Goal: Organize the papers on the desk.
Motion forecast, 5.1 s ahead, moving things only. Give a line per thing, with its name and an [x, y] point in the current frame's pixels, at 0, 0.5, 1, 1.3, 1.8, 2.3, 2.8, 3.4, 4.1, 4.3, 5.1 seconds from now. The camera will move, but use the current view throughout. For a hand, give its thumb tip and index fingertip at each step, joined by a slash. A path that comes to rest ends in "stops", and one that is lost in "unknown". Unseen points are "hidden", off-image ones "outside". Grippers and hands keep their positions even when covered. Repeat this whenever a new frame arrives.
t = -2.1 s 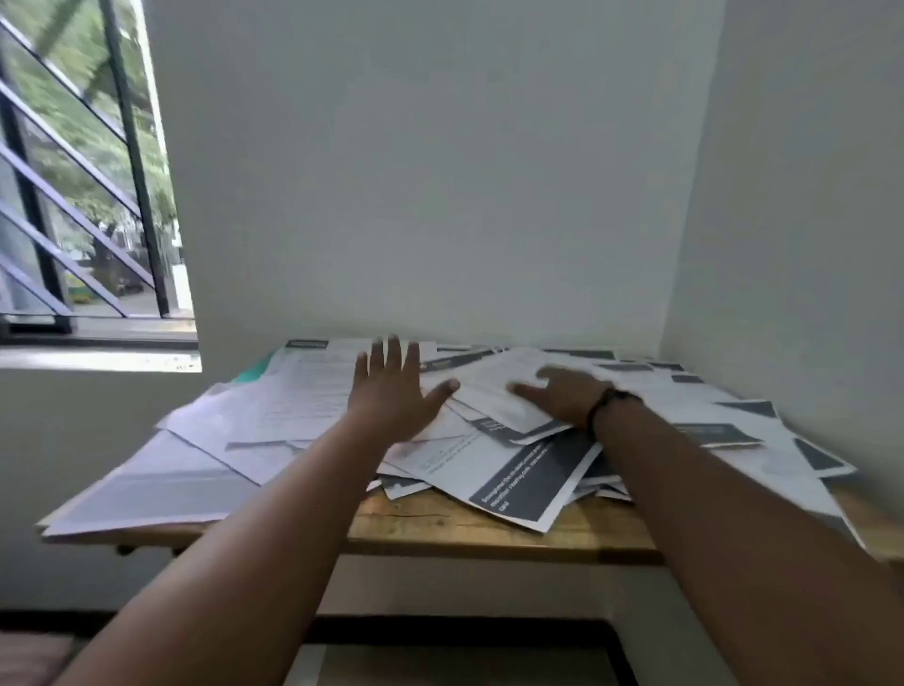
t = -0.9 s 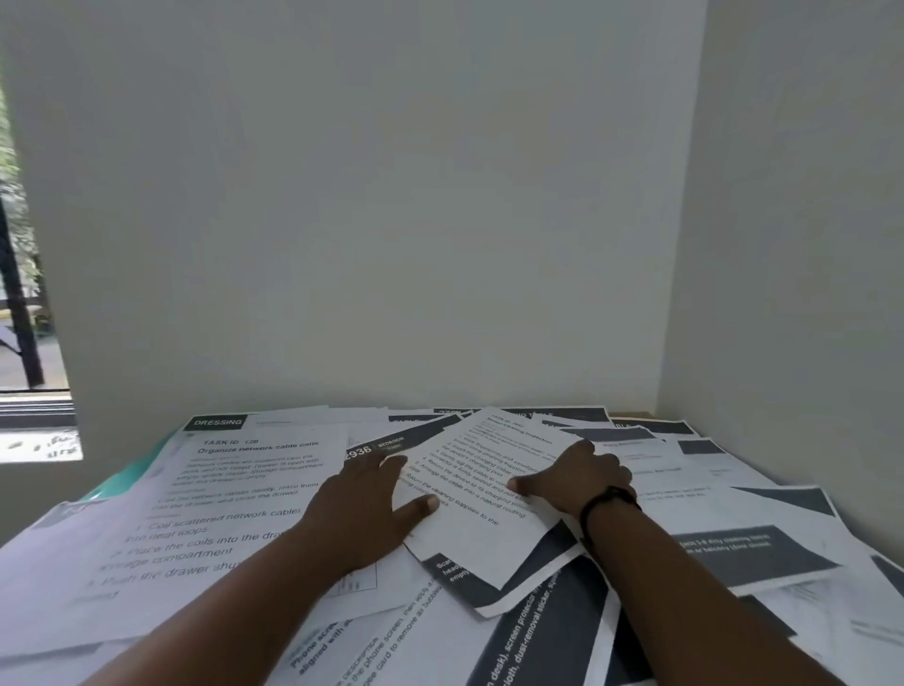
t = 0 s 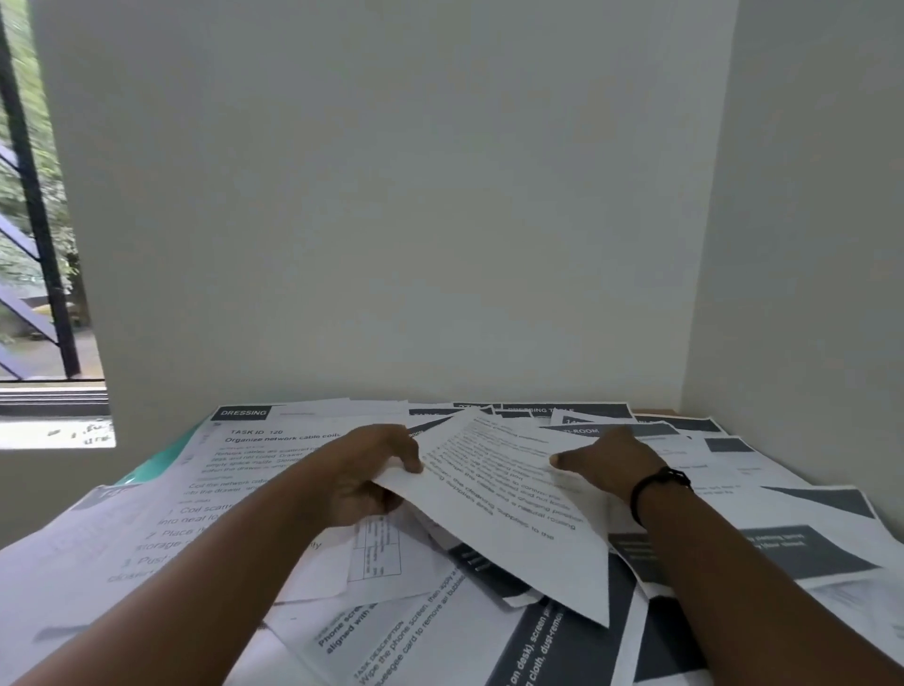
screen cleaning instruction sheet: [501, 502] [448, 536] [437, 518] [436, 519] [432, 518] [425, 534] [334, 585] hidden hidden hidden hidden
MULTI-ROOM sheet with dark bands: [713, 506] [716, 512] [649, 498] [634, 503] [619, 461] [525, 446] [452, 506] [477, 512] [484, 526] [487, 520] [566, 521]
network cable instruction sheet: [219, 509] [219, 509] [219, 509] [219, 509] [219, 509] [219, 509] [219, 509] [245, 509] [296, 500] [272, 448] [420, 512]
left hand: [419, 476]/[427, 450] [396, 473]/[405, 460] [386, 450]/[392, 440] [378, 455]/[382, 451] [376, 447]/[378, 449] [361, 406]/[379, 433] [374, 418]/[388, 411] [326, 437]/[301, 416] [216, 460]/[189, 455] [171, 391]/[182, 392] [356, 421]/[353, 435]
right hand: [542, 461]/[604, 452] [551, 452]/[563, 466] [654, 478]/[715, 459] [643, 461]/[689, 462] [684, 408]/[695, 421] [558, 425]/[560, 434] [517, 421]/[528, 425] [513, 481]/[513, 457] [520, 488]/[517, 468] [520, 489]/[518, 469] [513, 445]/[515, 444]

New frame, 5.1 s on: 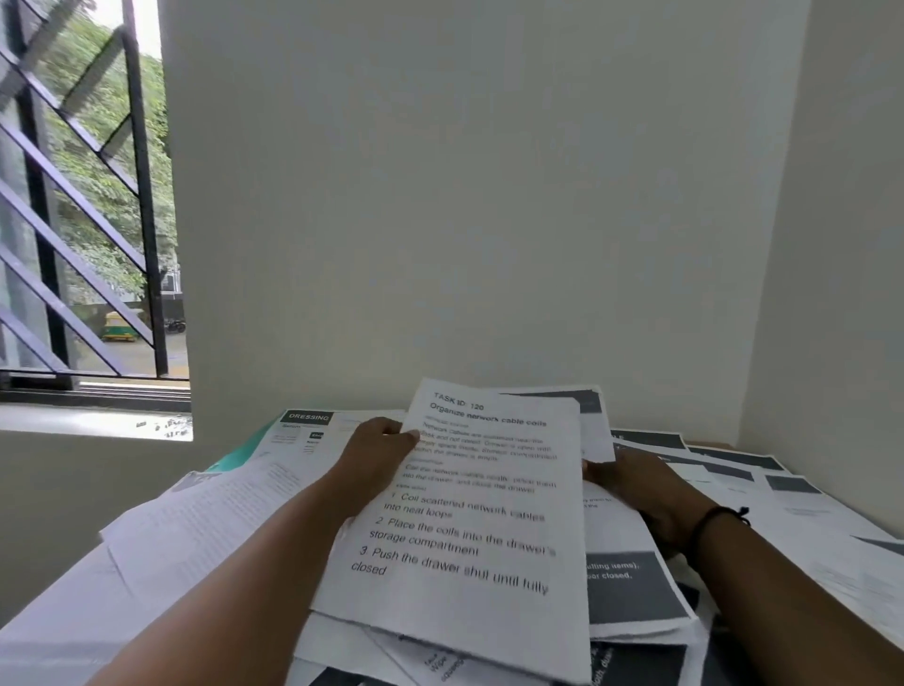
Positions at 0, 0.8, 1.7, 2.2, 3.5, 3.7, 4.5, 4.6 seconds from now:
network cable instruction sheet: [473, 523] [511, 524] [339, 413] [351, 422] hidden hidden hidden hidden
2936 sheet with dark bands: hidden hidden [544, 523] [598, 383] [511, 489] [517, 484] [546, 498] [547, 498]
sheet with narrow printed table: [376, 546] [376, 546] [376, 546] [376, 546] [376, 546] [376, 546] [366, 476] [337, 390]
left hand: [416, 431]/[413, 444] [454, 452]/[457, 450] [289, 434]/[274, 428] [295, 432]/[285, 426] [435, 412]/[442, 411] [420, 411]/[414, 425] [307, 401]/[308, 403] [249, 371]/[258, 366]
right hand: [567, 465]/[567, 465] [554, 456]/[544, 451] [588, 516]/[626, 503] [669, 406]/[659, 404] [557, 461]/[543, 463] [572, 472]/[558, 456] [583, 492]/[583, 478] [584, 492]/[584, 478]

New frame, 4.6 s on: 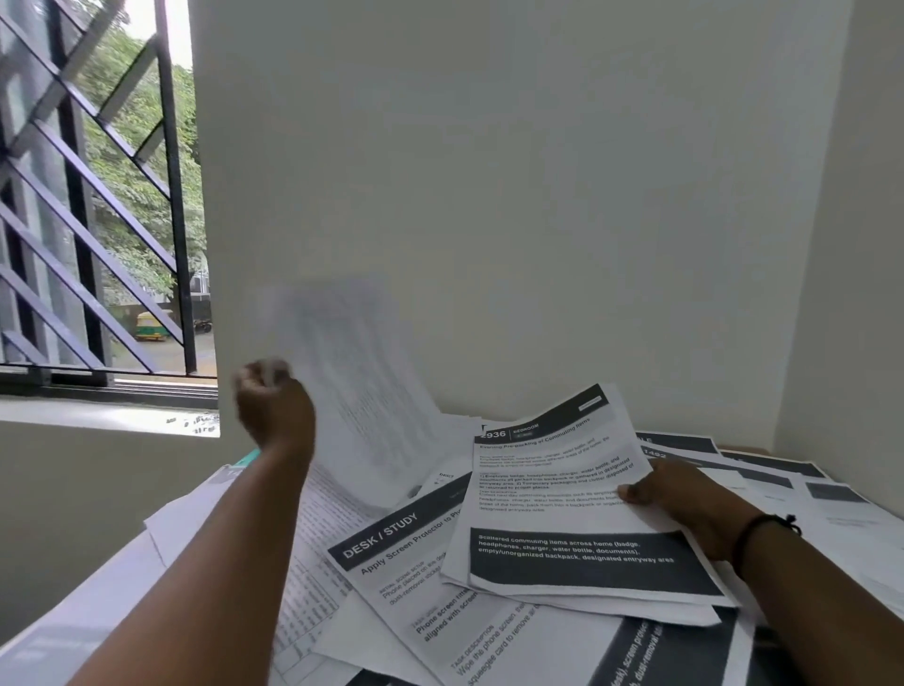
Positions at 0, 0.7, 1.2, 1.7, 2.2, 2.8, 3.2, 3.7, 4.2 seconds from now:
sheet with narrow printed table: [360, 389] [443, 464] [528, 475] [547, 446] [557, 393] [549, 382] [359, 352] [347, 374] [467, 423]
DESK / STUDY screen protector sheet: [487, 615] [487, 615] [487, 615] [487, 615] [487, 615] [487, 615] [521, 599] [564, 552] [637, 432]
left hand: [275, 370]/[284, 365] [414, 392]/[414, 405] [430, 407]/[412, 398] [468, 392]/[475, 380] [497, 347]/[494, 338] [479, 370]/[480, 357] [324, 366]/[309, 366] [316, 390]/[299, 389] [417, 419]/[419, 424]
right hand: [612, 497]/[611, 482] [594, 470]/[576, 456] [607, 422]/[577, 443] [617, 414]/[604, 393] [611, 386]/[625, 356] [580, 399]/[584, 397] [538, 559]/[564, 497] [588, 469]/[581, 474] [637, 407]/[632, 421]

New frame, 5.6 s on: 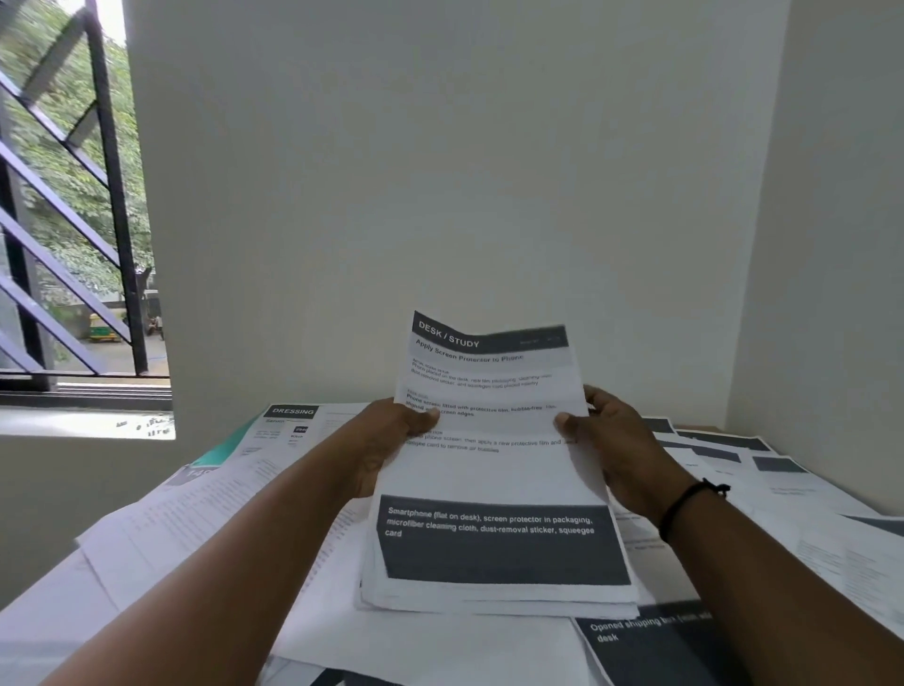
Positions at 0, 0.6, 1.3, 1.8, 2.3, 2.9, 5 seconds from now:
DESK / STUDY screen protector sheet: [494, 460] [447, 454] [417, 450] [402, 437] [447, 460] hidden hidden
DESK / STUDY shipping label sheet: [657, 594] [648, 557] [638, 478] [665, 369] [664, 444] [507, 473] hidden
left hand: [438, 421]/[444, 419] [397, 424]/[393, 420] [370, 432]/[368, 429] [360, 434]/[362, 431] [401, 436]/[400, 431] [434, 374]/[464, 401] unknown
right hand: [556, 421]/[551, 398] [612, 502]/[668, 471] [704, 415]/[690, 421] [730, 386]/[719, 392] [649, 437]/[648, 429] [586, 415]/[585, 402] outside/[108, 665]

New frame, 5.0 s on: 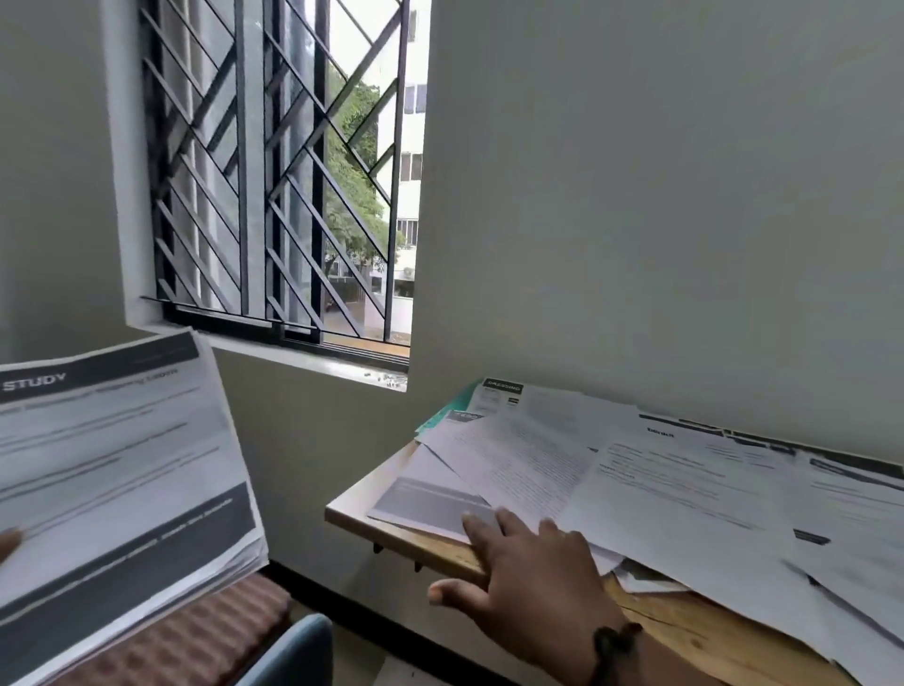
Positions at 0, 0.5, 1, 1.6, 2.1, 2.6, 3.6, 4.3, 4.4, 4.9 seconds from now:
DESK / STUDY shipping label sheet: hidden hidden [263, 509] [285, 496] hidden hidden [452, 460] [421, 472] [476, 479] [476, 479]
white sheet with short task text: [685, 516] [685, 516] [685, 516] [685, 516] [685, 516] [685, 516] [685, 516] [685, 516] [685, 516] [729, 526]
numbered sheet with dark footer: [431, 495] [448, 494] [456, 477] [467, 493] [466, 491] [492, 500] [561, 470] [482, 481] stops
sheet with dense printed table: [516, 460] [541, 450] [541, 448] [559, 430] [562, 434] [565, 429] [605, 509] [567, 462] stops
right hand: [430, 583]/[464, 505] [424, 552]/[469, 486] [448, 516]/[468, 468] [425, 437]/[466, 452] [429, 445]/[466, 434] [474, 425]/[476, 427] [551, 396]/[560, 402] [704, 453]/[740, 470] [741, 488]/[770, 494] [757, 633]/[726, 572]

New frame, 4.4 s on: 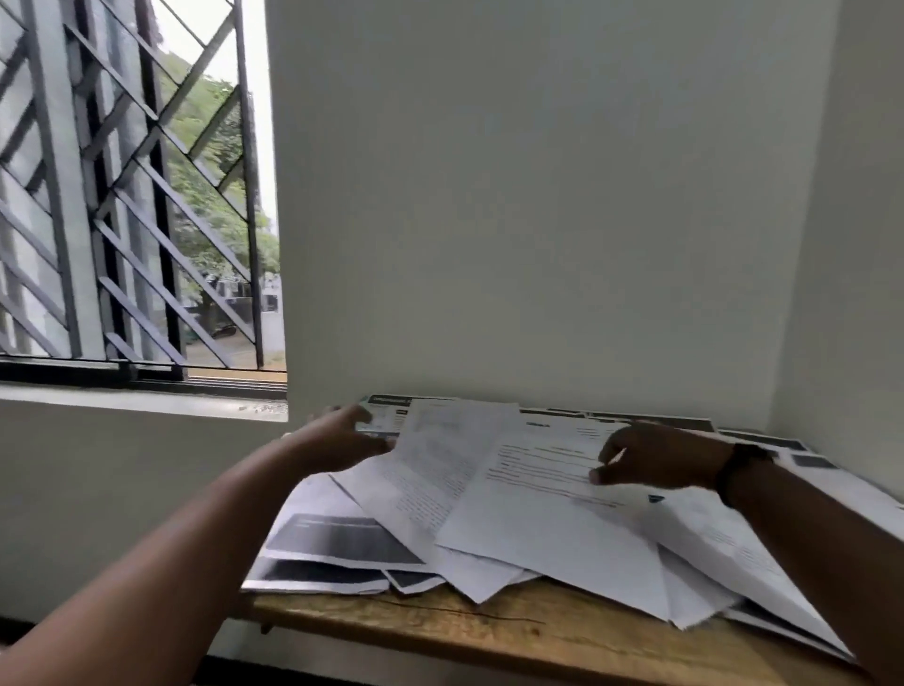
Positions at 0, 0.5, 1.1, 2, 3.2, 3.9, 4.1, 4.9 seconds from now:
white sheet with short task text: [558, 516] [563, 512] [510, 458] [568, 523] hidden hidden hidden hidden
sheet with wide printed grid: [734, 545] [734, 545] [817, 541] [634, 589] [502, 390] [455, 384] [497, 410] [469, 457]
blinkit printed sheet: [562, 427] [562, 427] [562, 427] hidden [626, 489] [618, 466] [681, 369] [541, 439]
left hand: [397, 443]/[370, 422] [532, 485]/[486, 457] [446, 440]/[450, 423] [527, 481]/[534, 468] [457, 374]/[446, 371] [426, 384]/[414, 388] [453, 399]/[444, 398] [482, 383]/[491, 406]
right hand: [579, 474]/[610, 472] [587, 613]/[570, 556] [806, 632]/[795, 561] [541, 411]/[555, 454] [647, 399]/[662, 437] [676, 446]/[684, 449] [723, 387]/[720, 394] [610, 458]/[603, 440]

